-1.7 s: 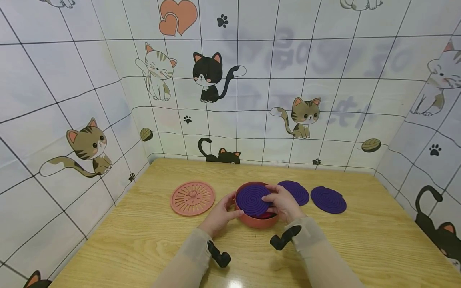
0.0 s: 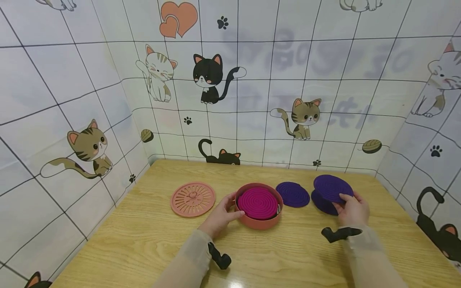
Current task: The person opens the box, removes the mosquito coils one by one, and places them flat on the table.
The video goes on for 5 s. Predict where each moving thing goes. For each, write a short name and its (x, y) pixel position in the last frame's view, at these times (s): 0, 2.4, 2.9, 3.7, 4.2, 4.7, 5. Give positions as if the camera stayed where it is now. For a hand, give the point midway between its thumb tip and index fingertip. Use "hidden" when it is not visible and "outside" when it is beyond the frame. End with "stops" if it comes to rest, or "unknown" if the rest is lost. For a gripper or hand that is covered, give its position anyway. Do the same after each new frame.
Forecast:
purple mosquito coil: (333, 189) hidden (368, 207) stops

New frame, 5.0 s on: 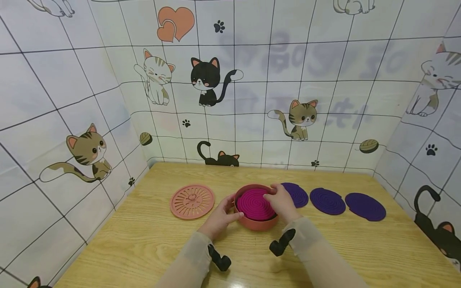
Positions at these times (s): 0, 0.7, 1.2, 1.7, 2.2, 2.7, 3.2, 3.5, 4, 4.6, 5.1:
magenta mosquito coil: (256, 203) (256, 202) (255, 202) (255, 201) (255, 201) (255, 201) (255, 202) (255, 201) (256, 200) (268, 194) (294, 196)
right hand: (271, 190) (272, 189) (274, 188) (273, 190) (270, 192) (269, 193) (269, 194) (269, 194) (271, 193) (283, 190) (309, 192)

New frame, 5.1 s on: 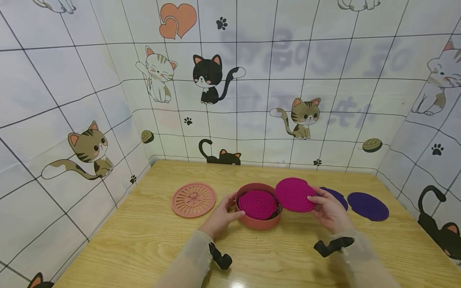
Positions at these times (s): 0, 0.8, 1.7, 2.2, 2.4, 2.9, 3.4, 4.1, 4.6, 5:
magenta mosquito coil: (296, 195) (311, 209) (305, 221) (304, 221) (305, 220) (307, 219) stops
right hand: (311, 191) (325, 210) (318, 218) (318, 216) (319, 216) (319, 215) (317, 208) (280, 185) (273, 187) unknown

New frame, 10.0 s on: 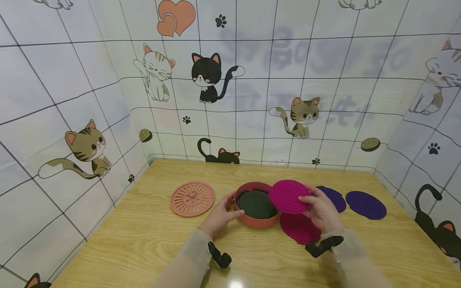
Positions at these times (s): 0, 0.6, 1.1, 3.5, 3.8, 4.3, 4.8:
magenta mosquito coil: (290, 197) (325, 213) (343, 227) (346, 235) stops
right hand: (303, 191) (340, 207) (356, 219) unknown

